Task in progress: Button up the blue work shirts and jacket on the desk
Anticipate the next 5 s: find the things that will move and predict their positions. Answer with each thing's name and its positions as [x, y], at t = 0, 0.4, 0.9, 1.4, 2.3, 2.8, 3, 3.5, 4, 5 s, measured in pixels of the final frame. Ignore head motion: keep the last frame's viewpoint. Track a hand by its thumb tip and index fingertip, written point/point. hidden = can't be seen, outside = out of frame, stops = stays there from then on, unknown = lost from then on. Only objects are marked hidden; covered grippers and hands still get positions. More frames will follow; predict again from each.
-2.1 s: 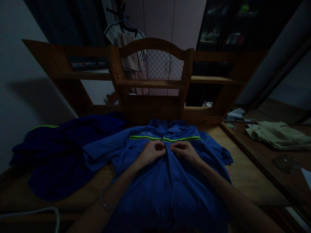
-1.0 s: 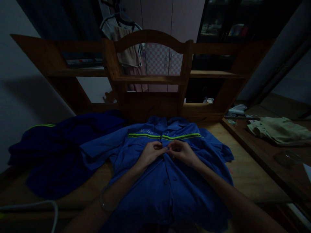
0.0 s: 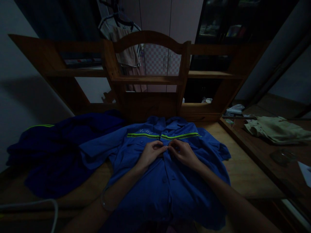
left hand: [168, 147]/[165, 146] [167, 148]/[162, 150] [165, 150]/[161, 152] [165, 151]/[161, 152] [166, 154]/[169, 146] [166, 153]/[168, 151] [166, 151]/[166, 150] [164, 148]/[164, 146] [165, 150]/[167, 149] [167, 150]/[161, 149]
right hand: [170, 147]/[169, 148] [169, 150]/[168, 150] [167, 151]/[166, 150] [169, 150]/[166, 150] [172, 150]/[166, 148] [183, 136]/[180, 133] [180, 138]/[176, 135] [170, 148]/[166, 147] [168, 150]/[168, 150] [168, 150]/[168, 149]

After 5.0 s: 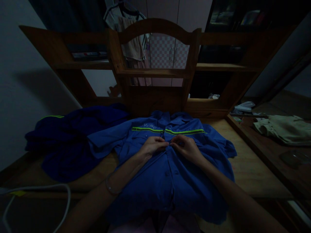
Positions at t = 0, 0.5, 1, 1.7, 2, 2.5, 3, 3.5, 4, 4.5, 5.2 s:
blue short-sleeved work shirt with neon stripe: [169, 161] [170, 161] [170, 159] [169, 159] [168, 160] [171, 161] [167, 166] [168, 163] [168, 157] [170, 157] [164, 152]
left hand: [171, 144]/[165, 143] [171, 146]/[169, 139] [171, 145]/[170, 140] [167, 146]/[171, 143] [167, 142]/[170, 140] [165, 145]/[160, 132] [135, 143]/[123, 133] [130, 119]/[127, 117] [137, 122]/[135, 114] [166, 165]/[165, 159] [165, 160]/[166, 158]
right hand: [173, 144]/[172, 142] [173, 145]/[172, 144] [175, 144]/[173, 144] [172, 143]/[172, 144] [174, 139]/[175, 137] [181, 162]/[180, 141] [207, 147]/[216, 137] [214, 122]/[215, 118] [200, 127]/[198, 115] [180, 162]/[180, 169] [183, 150]/[178, 142]

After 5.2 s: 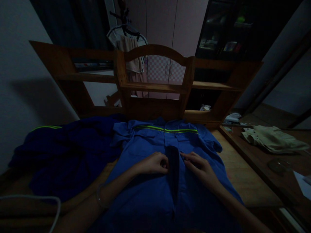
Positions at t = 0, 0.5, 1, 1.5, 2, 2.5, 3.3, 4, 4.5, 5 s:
left hand: [169, 173]/[169, 170] [167, 168]/[167, 167] [167, 169]/[166, 168] [166, 169]/[166, 167] [170, 164]/[169, 162] [171, 163]/[171, 161] [173, 163]/[169, 162] [172, 167]/[170, 165] [171, 167]/[171, 164] [174, 167]/[170, 172]
right hand: [186, 162]/[180, 154] [178, 169]/[174, 166] [179, 169]/[173, 161] [175, 169]/[170, 167] [173, 161]/[172, 162] [174, 163]/[174, 162] [173, 164]/[173, 162] [176, 164]/[175, 164] [175, 167]/[175, 165] [177, 169]/[175, 168]

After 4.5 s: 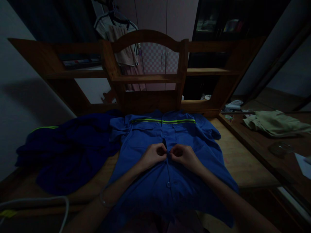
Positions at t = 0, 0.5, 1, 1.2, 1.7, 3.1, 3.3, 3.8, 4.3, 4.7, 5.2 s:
blue short-sleeved work shirt with neon stripe: [167, 153] [167, 155] [167, 156] [167, 156] [168, 156] [166, 174] [166, 172] [166, 170] [166, 166] stops
left hand: [167, 156]/[167, 154] [169, 155]/[166, 160] [169, 155]/[166, 160] [169, 155]/[166, 159] [169, 157]/[166, 159] [165, 210]/[169, 201] [169, 208]/[170, 202] [165, 176]/[164, 177] [169, 183]/[166, 181] [167, 181]/[165, 180] [166, 181]/[166, 181]
right hand: [171, 156]/[171, 154] [172, 158]/[171, 156] [173, 158]/[171, 157] [172, 157]/[170, 155] [172, 153]/[172, 154] [184, 210]/[178, 209] [186, 213]/[178, 211] [187, 195]/[181, 179] [179, 177]/[177, 164] [175, 172]/[177, 156] [181, 172]/[178, 170]

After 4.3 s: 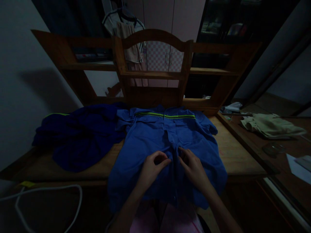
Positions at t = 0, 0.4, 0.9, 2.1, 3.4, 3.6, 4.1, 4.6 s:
right hand: [179, 157]/[177, 148] [175, 153]/[177, 142] [181, 151]/[178, 151] [175, 163]/[172, 162] [173, 163]/[172, 164] [173, 162]/[172, 163] [173, 165]/[172, 164] [172, 165]/[171, 164]

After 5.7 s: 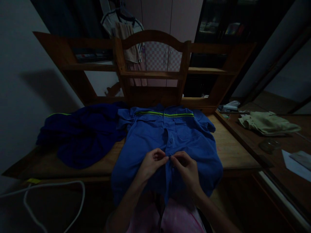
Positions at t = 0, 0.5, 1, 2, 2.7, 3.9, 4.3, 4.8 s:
blue short-sleeved work shirt with neon stripe: [168, 147] [167, 148] [166, 149] [173, 138] [173, 134] [173, 137] stops
left hand: [169, 158]/[165, 157] [170, 160]/[167, 156] [158, 152]/[158, 150] [138, 101]/[136, 101] [169, 153]/[172, 145] [179, 150]/[177, 149] [178, 149]/[177, 149] [177, 146]/[176, 147]
right hand: [173, 157]/[173, 159] [173, 155]/[172, 156] [185, 150]/[186, 145] [212, 108]/[211, 106] [181, 151]/[177, 148] [185, 144]/[184, 140] [186, 143]/[185, 142] [182, 144]/[180, 144]

